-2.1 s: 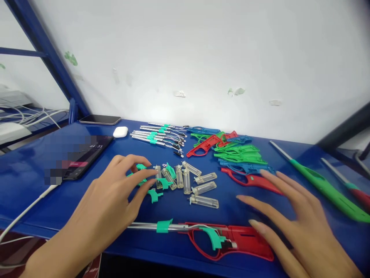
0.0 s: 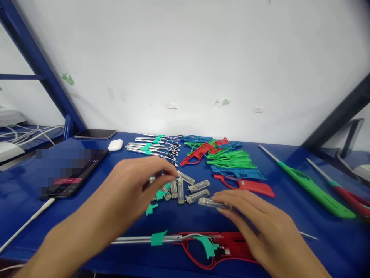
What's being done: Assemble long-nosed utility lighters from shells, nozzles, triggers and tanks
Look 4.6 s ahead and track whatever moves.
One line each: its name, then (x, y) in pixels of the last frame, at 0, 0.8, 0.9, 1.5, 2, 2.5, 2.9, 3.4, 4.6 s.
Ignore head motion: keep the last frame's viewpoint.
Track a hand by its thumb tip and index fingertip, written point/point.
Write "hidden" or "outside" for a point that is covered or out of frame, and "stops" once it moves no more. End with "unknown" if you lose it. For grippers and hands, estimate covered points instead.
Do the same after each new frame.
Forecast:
red lighter body with metal nozzle and green trigger: (194, 245) (194, 245) (194, 245) (194, 245) (194, 245) (194, 245) (194, 245) (205, 244) (199, 249)
clear plastic fuel tank: (213, 203) (226, 202) (226, 202) (223, 204) (228, 214) (228, 220) (235, 218) (255, 214) (229, 251)
right hand: (227, 210)/(211, 200) (234, 207)/(224, 199) (234, 208)/(225, 198) (234, 208)/(224, 202) (239, 211)/(222, 202) (244, 212)/(225, 211) (245, 212)/(231, 210) (267, 206)/(268, 240) (233, 235)/(218, 245)

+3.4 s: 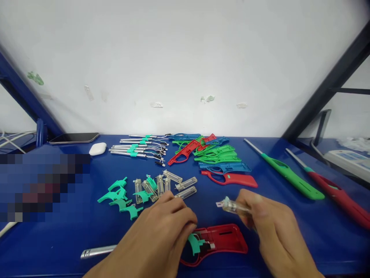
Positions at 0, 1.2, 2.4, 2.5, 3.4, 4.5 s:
clear plastic fuel tank: (236, 207) (216, 246) (220, 226) (221, 225) (219, 228) (218, 232)
left hand: (186, 218)/(197, 231) (167, 242)/(184, 237) (182, 221)/(198, 221) (182, 222)/(199, 222) (183, 226)/(200, 224) (189, 234)/(202, 227)
right hand: (244, 199)/(248, 231) (219, 229)/(205, 241) (221, 223)/(228, 237) (219, 221)/(227, 238) (215, 222)/(229, 242) (216, 230)/(222, 246)

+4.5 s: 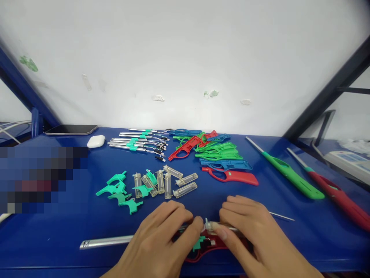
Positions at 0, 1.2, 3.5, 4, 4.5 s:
red lighter body with metal nozzle and green trigger: (192, 241) (189, 240) (185, 240) stops
left hand: (190, 230)/(202, 223) (207, 250)/(205, 230) unknown
right hand: (217, 227)/(222, 242) (218, 234)/(204, 228) (210, 250)/(191, 236) (215, 249)/(193, 234) (211, 248)/(192, 238)

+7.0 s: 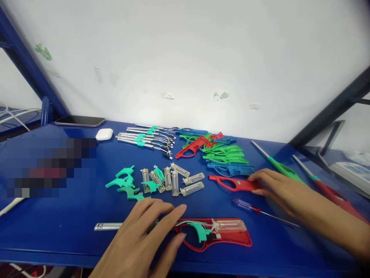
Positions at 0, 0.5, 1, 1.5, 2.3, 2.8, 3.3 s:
red lighter shell cover half: (240, 185) (237, 181) (217, 216) (215, 228) (213, 232) (214, 232) (216, 233)
left hand: (168, 231)/(183, 209) (163, 225)/(184, 211) (163, 233)/(179, 203) (161, 224)/(179, 213) (166, 220)/(179, 220) (158, 228)/(180, 222) (155, 229)/(181, 221)
right hand: (253, 188)/(250, 184) (262, 184)/(245, 183) (262, 248)/(242, 213) (241, 235)/(221, 210) (230, 243)/(218, 219) (231, 241)/(214, 219) (230, 239)/(218, 218)

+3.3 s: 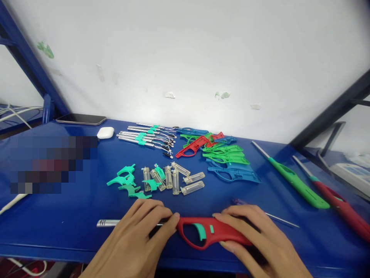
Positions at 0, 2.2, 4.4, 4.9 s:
red lighter body with metal nozzle and green trigger: (188, 229) (191, 232) (189, 236) (187, 233)
left hand: (155, 227)/(181, 219) (168, 247)/(189, 221) (182, 240)/(187, 214) (181, 240)/(183, 225)
right hand: (229, 237)/(218, 216) (225, 244)/(216, 216) (236, 237)/(241, 226) (233, 242)/(235, 223)

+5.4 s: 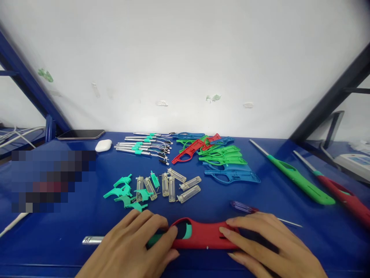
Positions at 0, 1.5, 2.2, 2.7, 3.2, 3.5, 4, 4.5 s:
red lighter body with metal nozzle and green trigger: (185, 236) (181, 238) (183, 240) (180, 236) (178, 232) (177, 232) (179, 233) (183, 233)
screwdriver with purple handle: (262, 214) hidden (330, 238) (326, 238) (297, 221) (278, 220) (337, 228) (343, 234)
left hand: (166, 247)/(176, 233) (207, 213)/(228, 222) (221, 227)/(242, 240) unknown

